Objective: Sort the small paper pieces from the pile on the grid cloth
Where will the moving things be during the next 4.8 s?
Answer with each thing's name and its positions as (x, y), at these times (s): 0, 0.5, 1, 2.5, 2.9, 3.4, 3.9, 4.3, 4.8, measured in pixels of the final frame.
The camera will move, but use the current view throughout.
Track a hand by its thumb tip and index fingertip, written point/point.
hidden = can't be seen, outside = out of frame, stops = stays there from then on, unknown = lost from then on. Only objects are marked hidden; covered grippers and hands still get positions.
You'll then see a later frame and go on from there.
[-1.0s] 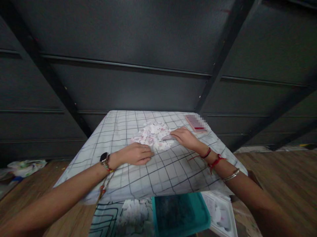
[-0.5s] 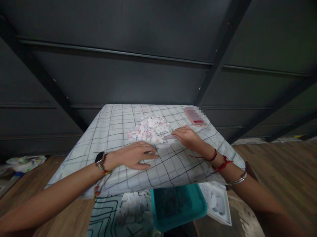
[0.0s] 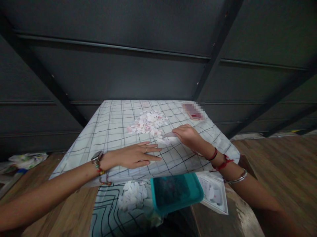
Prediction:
small clear plastic ruler: (169, 135) (173, 141) (174, 147) (173, 139) (170, 142) (173, 146) (168, 140) (170, 140) (181, 129)
small bunch of white paper pieces: (163, 142) (165, 145) (167, 150) (167, 146) (167, 148) (168, 151) stops
left hand: (149, 165)/(161, 161) (144, 168)/(156, 165) stops
right hand: (173, 135)/(175, 137) (178, 141)/(178, 143) (179, 146)/(179, 148) (179, 139)/(177, 139) (178, 142)/(176, 142) (180, 144)/(177, 146) (176, 139)/(172, 141) (177, 139)/(174, 139) (188, 129)/(184, 128)

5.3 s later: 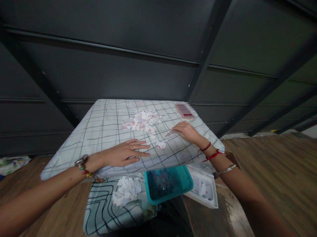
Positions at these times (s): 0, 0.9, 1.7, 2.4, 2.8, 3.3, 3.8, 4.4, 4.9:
small clear plastic ruler: (170, 134) (169, 130) (157, 143) (158, 138) (139, 148) (116, 169) (170, 127) (168, 139) (167, 157)
small bunch of white paper pieces: (160, 144) (160, 144) (155, 149) (155, 151) (140, 157) (119, 190) hidden hidden hidden
left hand: (138, 160)/(149, 157) (138, 161)/(150, 157) (138, 161)/(149, 155) (133, 145)/(137, 138) (125, 144)/(130, 137) (121, 143)/(128, 138) (147, 150)/(154, 146) (146, 156)/(155, 153) (145, 156)/(154, 154)
right hand: (176, 130)/(172, 132) (174, 126)/(169, 128) (163, 142)/(161, 143) (163, 139)/(163, 139) (143, 147)/(144, 150) (126, 168)/(127, 170) (176, 126)/(173, 126) (173, 137)/(170, 139) (177, 154)/(171, 155)

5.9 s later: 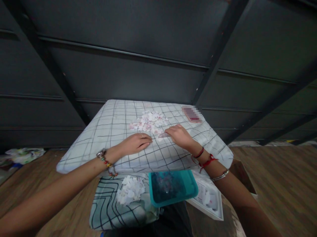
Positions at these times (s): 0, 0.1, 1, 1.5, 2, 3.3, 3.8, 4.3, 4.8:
small clear plastic ruler: (163, 135) (165, 137) (164, 136) (163, 131) (165, 136) (140, 146) (126, 163) (158, 129) (156, 130)
left hand: (149, 144)/(153, 143) (149, 144)/(154, 144) (150, 145)/(153, 144) (149, 144)/(153, 143) (148, 144)/(154, 143) (129, 153)/(136, 137) (124, 143)/(130, 136) (138, 127)/(137, 119) (137, 130)/(138, 123)
right hand: (170, 134)/(166, 135) (171, 134)/(167, 136) (170, 135)/(167, 136) (172, 131)/(168, 132) (172, 134)/(167, 135) (145, 146)/(145, 148) (134, 162)/(133, 164) (163, 126)/(160, 127) (161, 128)/(159, 129)

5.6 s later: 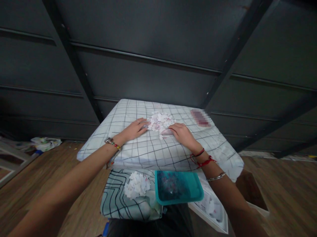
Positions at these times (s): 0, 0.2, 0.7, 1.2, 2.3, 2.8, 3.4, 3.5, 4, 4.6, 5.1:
small clear plastic ruler: (166, 132) (166, 134) (166, 133) (165, 130) (179, 148) (182, 160) (164, 135) (166, 135) (163, 139) (177, 158) (171, 133)
right hand: (171, 130)/(167, 130) (172, 133)/(168, 133) (173, 132)/(167, 131) (172, 129)/(168, 129) (190, 147)/(184, 148) (192, 158)/(184, 159) (170, 135)/(169, 137) (172, 135)/(170, 136) (169, 137)/(164, 137) (186, 152)/(179, 155) (179, 133)/(174, 132)

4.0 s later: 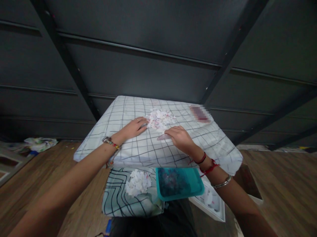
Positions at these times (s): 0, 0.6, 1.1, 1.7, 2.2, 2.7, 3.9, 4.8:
small clear plastic ruler: (163, 137) (178, 155) (171, 131) (164, 130) (168, 132) (166, 127) (169, 132) (173, 129)
left hand: (147, 128)/(150, 124) (147, 129)/(151, 124) (147, 128)/(151, 124) (147, 128)/(151, 123) (146, 128)/(151, 124) (146, 127)/(150, 123) (146, 127)/(150, 123) (148, 132)/(153, 130)
right hand: (169, 135)/(164, 135) (187, 150)/(180, 152) (179, 130)/(174, 130) (172, 130)/(167, 131) (174, 129)/(168, 129) (174, 127)/(170, 128) (178, 132)/(173, 133) (178, 128)/(175, 130)

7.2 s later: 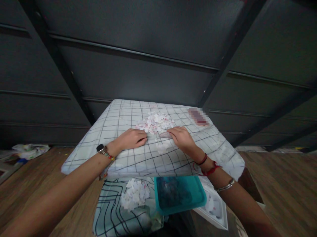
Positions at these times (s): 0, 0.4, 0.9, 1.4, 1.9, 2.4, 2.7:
small clear plastic ruler: (165, 135) (167, 143) (159, 143) (159, 147) (151, 148) (129, 170) (135, 171)
small bunch of white paper pieces: (162, 146) (164, 150) (158, 150) (159, 153) (150, 156) (132, 177) (130, 190)
left hand: (146, 139)/(143, 141) (145, 137)/(142, 139) (144, 135)/(141, 138) (141, 133)/(138, 137) (139, 132)/(137, 136) (136, 130)/(133, 134) (136, 130)/(133, 135)
right hand: (170, 134)/(167, 134) (173, 141)/(170, 142) (163, 141)/(163, 144) (166, 146)/(162, 146) (154, 150)/(153, 150) (136, 171)/(131, 169) (142, 174)/(136, 172)

